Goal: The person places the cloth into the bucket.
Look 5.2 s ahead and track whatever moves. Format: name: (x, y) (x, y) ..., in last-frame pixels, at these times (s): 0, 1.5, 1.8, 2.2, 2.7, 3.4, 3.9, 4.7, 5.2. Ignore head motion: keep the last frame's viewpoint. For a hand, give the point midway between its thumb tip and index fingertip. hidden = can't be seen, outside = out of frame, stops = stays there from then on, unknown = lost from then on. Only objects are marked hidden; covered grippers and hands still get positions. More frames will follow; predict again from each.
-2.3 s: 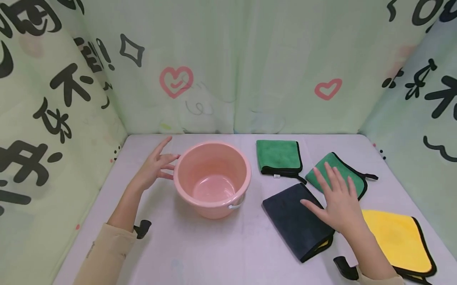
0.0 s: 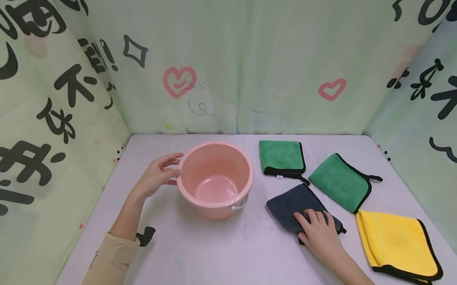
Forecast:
dark gray cloth: (301, 211) (249, 135) (222, 147) (211, 160) (210, 160) (211, 173) (214, 178) (216, 182) (216, 182)
right hand: (301, 222) (261, 145) (236, 156) (221, 172) (217, 177) (217, 188) (220, 192) (251, 160) (332, 167)

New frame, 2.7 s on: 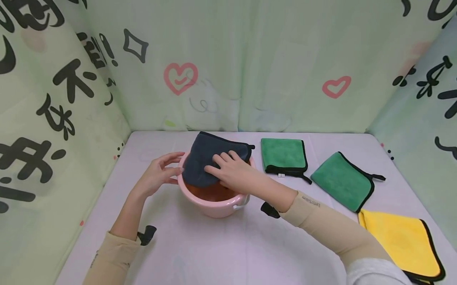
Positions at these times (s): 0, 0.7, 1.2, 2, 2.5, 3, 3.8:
dark gray cloth: (212, 158) (213, 172) (215, 177) (218, 180) stops
right hand: (219, 176) (218, 186) (221, 190) (254, 159) (335, 166) (381, 202) (377, 225)

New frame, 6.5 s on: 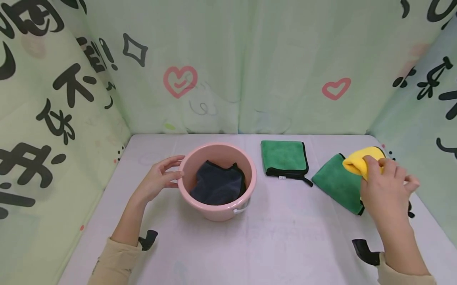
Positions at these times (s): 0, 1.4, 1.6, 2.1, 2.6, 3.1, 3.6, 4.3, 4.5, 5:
yellow cloth with black trim: (371, 166) (234, 153) (226, 157) (220, 163) (216, 166) (216, 171) (217, 173) (219, 177) stops
right hand: (368, 170) (232, 158) (221, 166) (211, 180) (209, 186) (213, 195) (214, 197) (235, 160) (259, 149) (310, 150)

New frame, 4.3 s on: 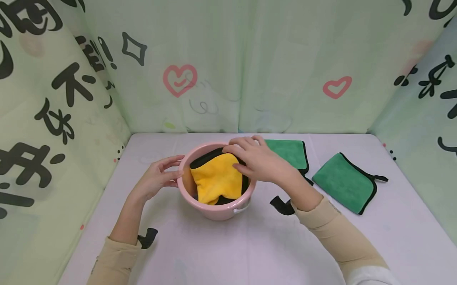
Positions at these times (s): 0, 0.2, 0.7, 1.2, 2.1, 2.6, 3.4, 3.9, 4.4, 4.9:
green cloth with black trim: (346, 183) (346, 183) (346, 183) (346, 183) (343, 180) (342, 176) (341, 172) (344, 163) (336, 148) (306, 132)
right hand: (235, 159) (259, 149) (310, 150) (336, 165) (346, 187) (347, 187) (353, 179) (364, 169) (355, 152) (328, 133)

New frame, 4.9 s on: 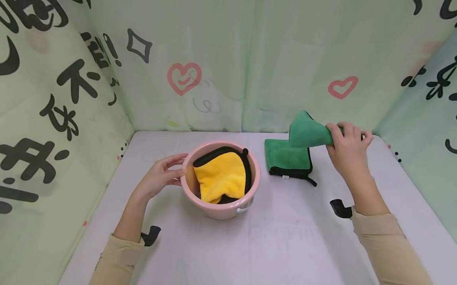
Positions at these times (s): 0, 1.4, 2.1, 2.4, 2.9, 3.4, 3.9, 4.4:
green cloth with black trim: (312, 132) (223, 162) (217, 172) (216, 174) (216, 176) (216, 178) stops
right hand: (333, 133) (242, 157) (232, 174) (227, 177) (225, 183) (225, 188) (228, 188) (240, 157)

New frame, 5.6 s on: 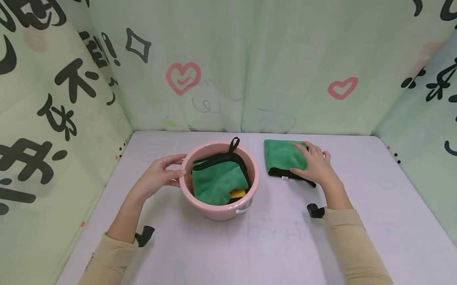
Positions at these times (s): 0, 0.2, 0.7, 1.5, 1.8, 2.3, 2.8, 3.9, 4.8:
green cloth with black trim: (286, 158) (286, 158) (285, 157) (285, 155) (284, 154) (280, 135) (258, 127) (213, 172) (210, 174)
right hand: (297, 156) (297, 161) (295, 165) (294, 160) (296, 156) (297, 134) (284, 125) (235, 169) (224, 185)

